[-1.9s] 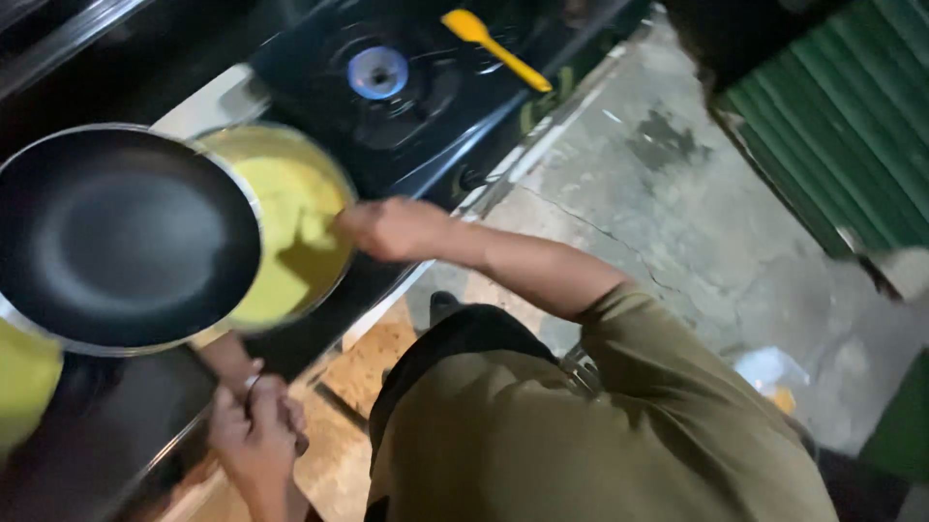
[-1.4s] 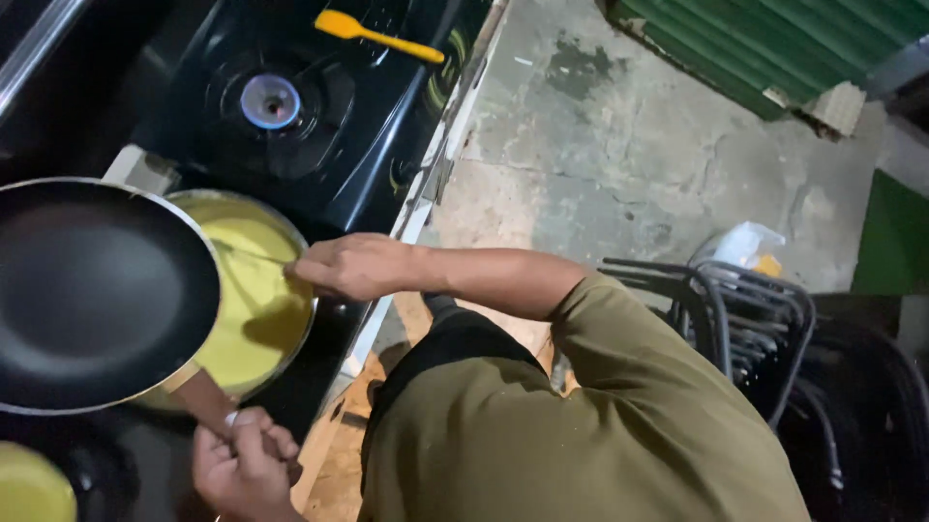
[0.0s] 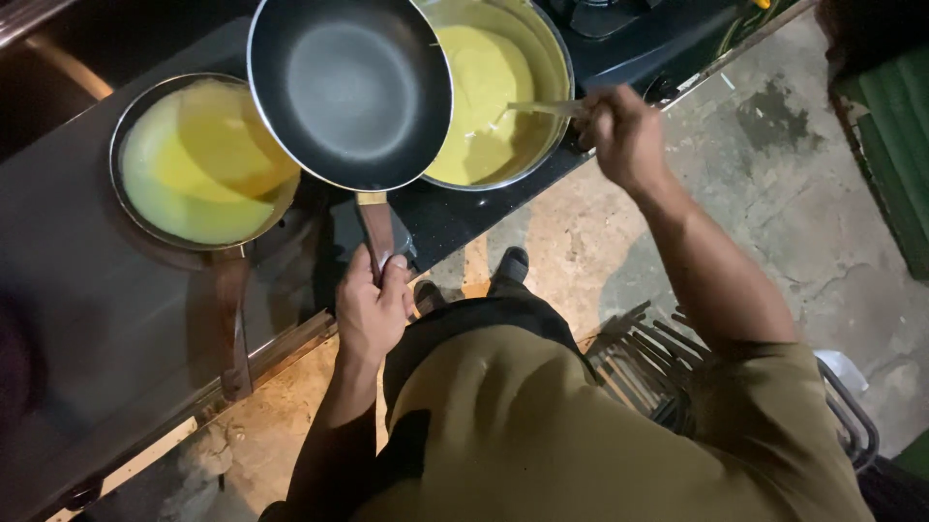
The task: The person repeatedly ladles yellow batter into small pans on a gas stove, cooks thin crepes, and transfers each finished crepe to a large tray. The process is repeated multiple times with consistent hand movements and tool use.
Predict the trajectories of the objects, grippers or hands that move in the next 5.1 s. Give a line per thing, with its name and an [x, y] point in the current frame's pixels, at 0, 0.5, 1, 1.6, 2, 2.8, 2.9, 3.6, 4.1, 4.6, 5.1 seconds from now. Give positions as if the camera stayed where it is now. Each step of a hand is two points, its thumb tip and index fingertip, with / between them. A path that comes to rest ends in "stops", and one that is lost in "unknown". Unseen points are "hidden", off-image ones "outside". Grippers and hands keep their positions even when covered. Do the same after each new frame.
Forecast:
small black frying pan with wooden handle: [350, 87] [361, 76] [450, 76] [492, 51] [457, 30] [484, 40] [472, 35] [480, 71] [384, 37] outside outside
long metal ladle: [534, 109] [581, 62] [604, 27] [609, 24] [579, 27] [592, 10] [578, 22] [581, 5] [550, 98] [548, 104] [546, 110]
left hand: [399, 259]/[398, 261] [397, 244]/[392, 252] [440, 223]/[436, 243] [455, 200]/[460, 220] [441, 175]/[437, 194] [464, 183]/[458, 186] [454, 172]/[445, 182] [454, 217]/[462, 206] [401, 196]/[412, 205] [611, 58]/[603, 75] [692, 16]/[678, 33]
right hand: [603, 105]/[591, 102] [708, 23]/[683, 33] outside/[719, 13] [728, 87]/[711, 92] [701, 93]/[686, 100] [714, 83]/[700, 73] [702, 89]/[689, 83] [721, 70]/[715, 60] [610, 140]/[609, 124] [608, 130]/[602, 93] [717, 51]/[703, 46]

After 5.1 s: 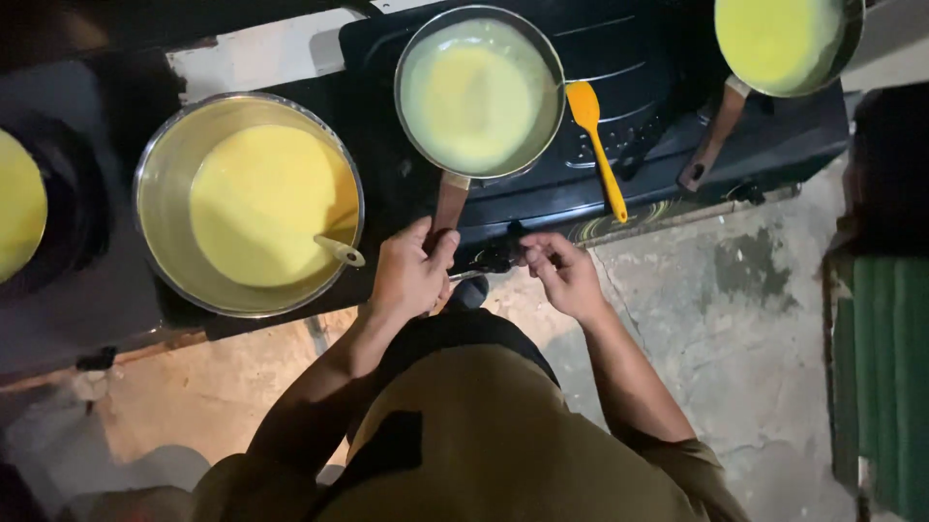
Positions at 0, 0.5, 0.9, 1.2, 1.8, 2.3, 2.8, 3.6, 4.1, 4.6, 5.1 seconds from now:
left hand: [455, 236]/[450, 242] [459, 241]/[422, 213] [404, 347]/[366, 306] [248, 501]/[225, 474] outside [189, 471]/[195, 476] [93, 456]/[100, 460] outside outside outside outside
right hand: [532, 254]/[526, 242] [522, 253]/[514, 242] [458, 349]/[453, 346] [299, 468]/[288, 457] outside outside outside outside outside outside outside

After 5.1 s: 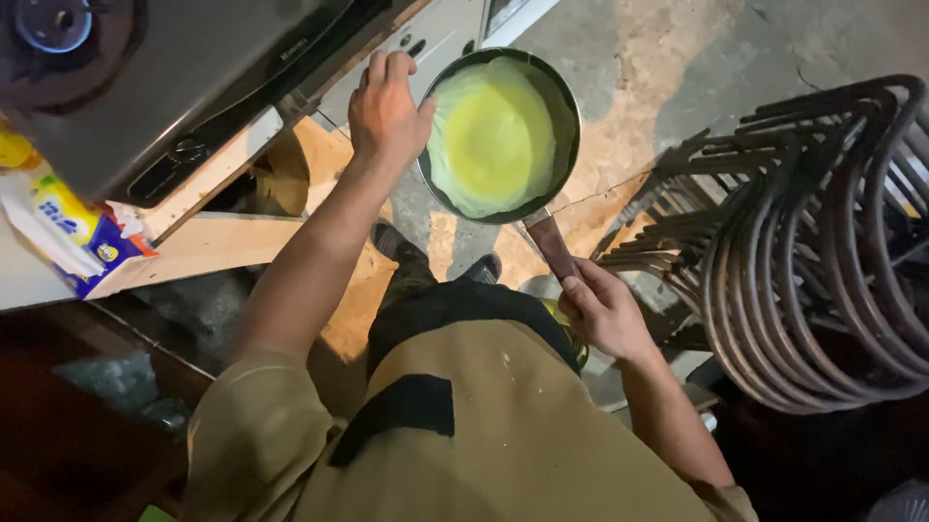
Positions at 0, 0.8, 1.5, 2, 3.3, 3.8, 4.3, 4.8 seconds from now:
small black frying pan with wooden handle: [498, 135] [557, 103] [586, 87] [593, 87] outside stops
left hand: [432, 102]/[408, 71] [511, 179]/[531, 169] [525, 130]/[531, 110] [518, 93]/[506, 61] [100, 204]/[75, 187] [137, 168]/[126, 167] [354, 160]/[341, 161] [553, 140]/[534, 140]
right hand: [568, 280]/[553, 270] [610, 251]/[594, 241] [630, 239]/[615, 227] [636, 228]/[622, 230] [120, 61]/[130, 74] [52, 58]/[23, 5] [289, 178]/[294, 162] [810, 213]/[819, 241]

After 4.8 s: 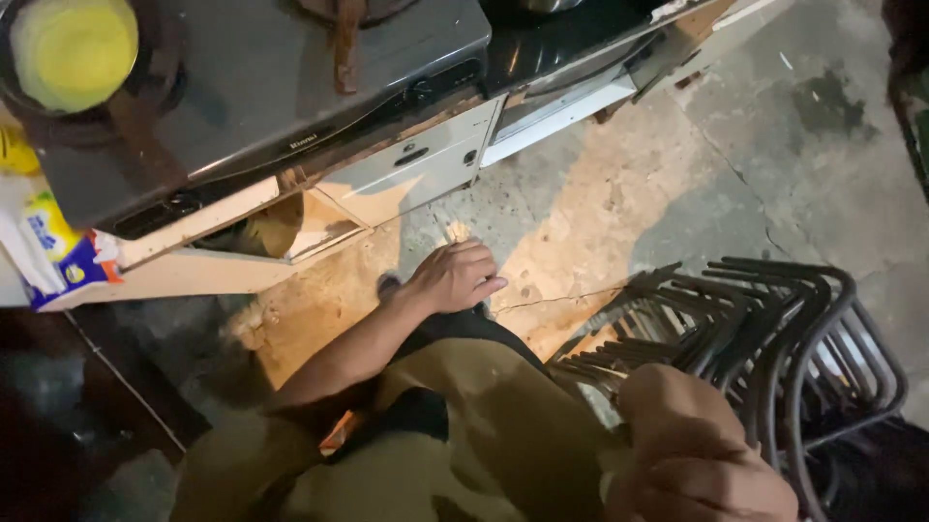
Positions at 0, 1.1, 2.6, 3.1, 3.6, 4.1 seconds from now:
left hand: [501, 283]/[486, 278] [633, 173]/[619, 169] outside outside outside outside
right hand: [639, 460]/[638, 490] [827, 236]/[835, 226] outside outside outside outside

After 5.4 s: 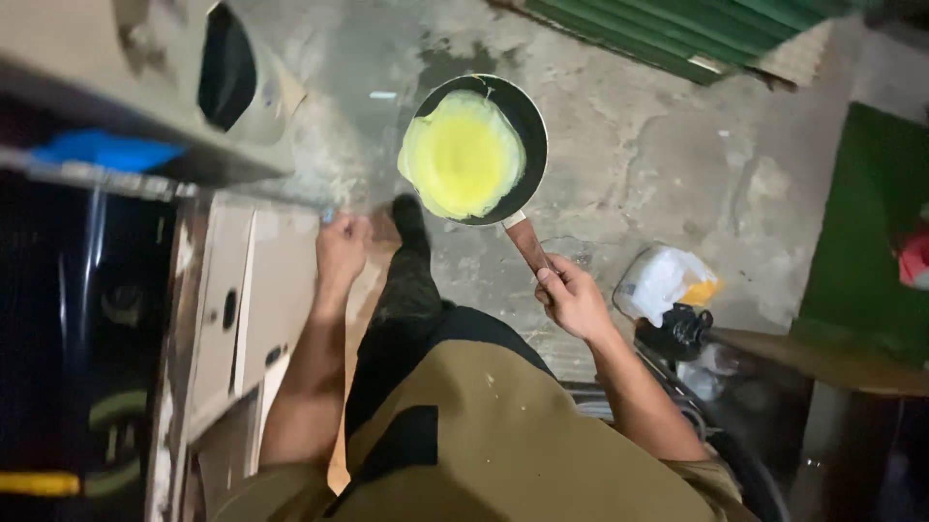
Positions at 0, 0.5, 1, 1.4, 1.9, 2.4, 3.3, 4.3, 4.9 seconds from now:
small black frying pan with wooden handle: [476, 149] outside outside outside outside outside outside outside outside
thin yellow crepe: [462, 154] outside outside outside outside outside outside outside outside
left hand: [363, 219]/[364, 231] [446, 40]/[442, 38] outside outside outside outside outside outside outside
right hand: [542, 271]/[530, 263] [615, 67]/[601, 75] outside outside outside outside outside outside outside

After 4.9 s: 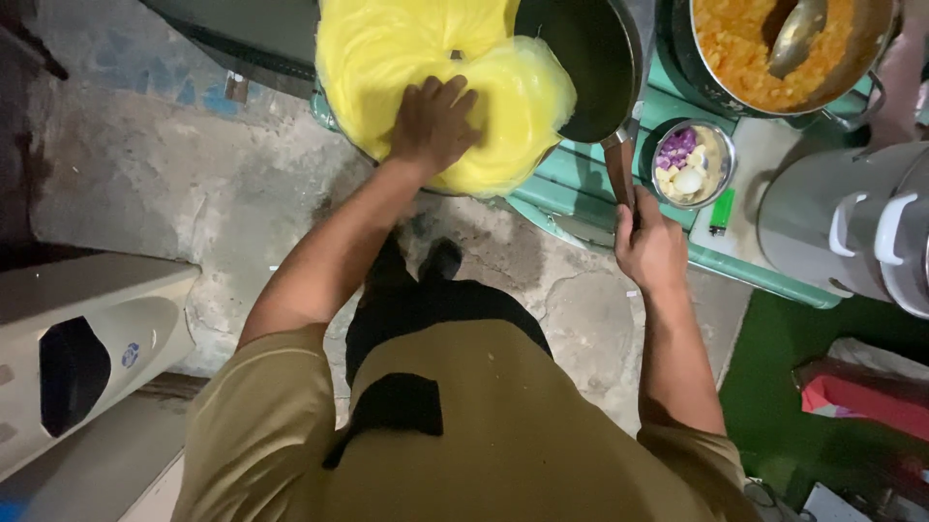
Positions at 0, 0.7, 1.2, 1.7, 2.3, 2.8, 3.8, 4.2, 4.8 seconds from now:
small black frying pan with wooden handle: [576, 61] outside outside outside outside outside outside outside outside
thin yellow crepe: [505, 104] [450, 138] [450, 138] hidden hidden hidden hidden hidden hidden
left hand: [475, 133]/[470, 95] [401, 196]/[375, 170] outside outside outside outside outside outside outside
right hand: [623, 207]/[635, 186] [557, 205]/[552, 176] outside outside outside outside outside outside outside

